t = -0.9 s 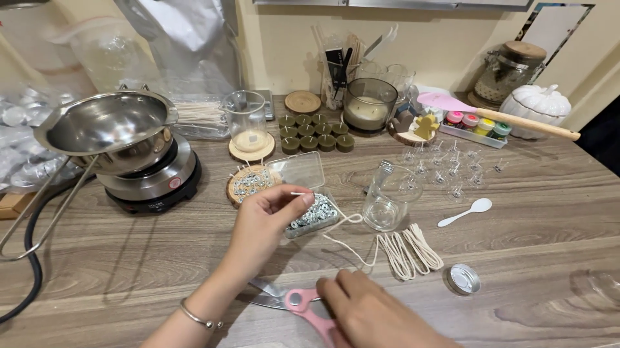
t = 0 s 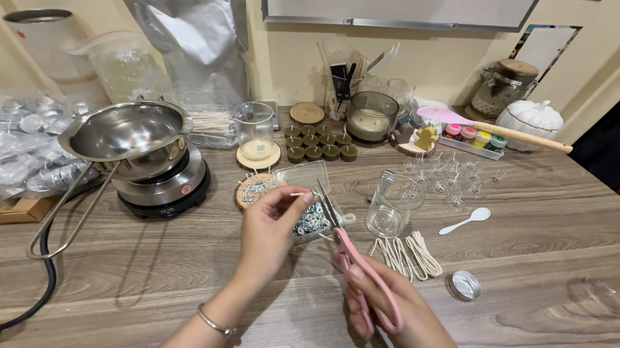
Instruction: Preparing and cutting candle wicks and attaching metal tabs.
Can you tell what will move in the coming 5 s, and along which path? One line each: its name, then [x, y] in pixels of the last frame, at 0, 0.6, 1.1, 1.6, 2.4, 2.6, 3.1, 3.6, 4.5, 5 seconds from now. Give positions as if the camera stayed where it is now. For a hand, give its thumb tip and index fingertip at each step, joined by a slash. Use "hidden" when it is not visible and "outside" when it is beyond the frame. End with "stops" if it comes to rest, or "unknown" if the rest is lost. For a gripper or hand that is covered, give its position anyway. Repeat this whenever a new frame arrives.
pink-handled scissors: [341, 237] [332, 231] [338, 238] [338, 233] [267, 293] stops
long white wick string: [347, 219] [349, 219] [344, 230] [356, 225] [349, 264] stops
short cut wick piece: [299, 194] [304, 199] [310, 206] [312, 206] hidden hidden hidden hidden hidden hidden
clear plastic box of metal tabs: [310, 218] [310, 218] [310, 218] [310, 218] [310, 218] [310, 218] [310, 218] [313, 219] [354, 182] [356, 180]
left hand: [307, 197]/[310, 193] [315, 204]/[317, 200] [319, 210]/[322, 206] [320, 211]/[322, 206] [224, 195]/[216, 194] [229, 202]/[228, 201] [231, 202]/[230, 190] [298, 248]/[286, 239] [345, 188]/[336, 182] [355, 193]/[352, 181]
right hand: [349, 269]/[335, 261] [335, 274]/[332, 250] [340, 274]/[338, 253] [342, 270]/[334, 258] [301, 326]/[295, 282] [297, 327]/[290, 281] [292, 323]/[292, 286] [313, 168]/[297, 156] [478, 133]/[473, 134] [485, 153]/[482, 150]

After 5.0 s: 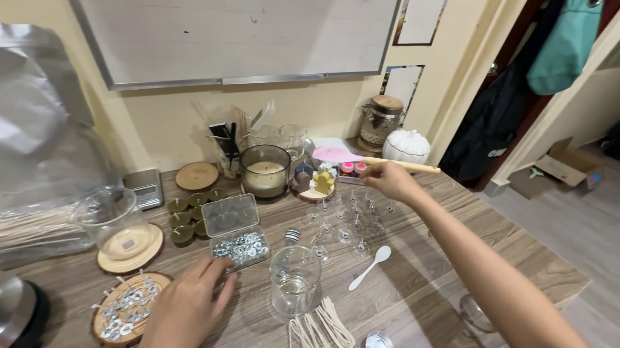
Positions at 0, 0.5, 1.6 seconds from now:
clear plastic box of metal tabs: [239, 249] [220, 256] [220, 256]
small wick with metal tab: [390, 208] [382, 202] [177, 279]
left hand: [232, 278]/[228, 261] [219, 281]/[212, 268] [174, 273]/[173, 253]
right hand: [365, 181]/[362, 177] [392, 198]/[375, 186] [196, 269]/[191, 261]

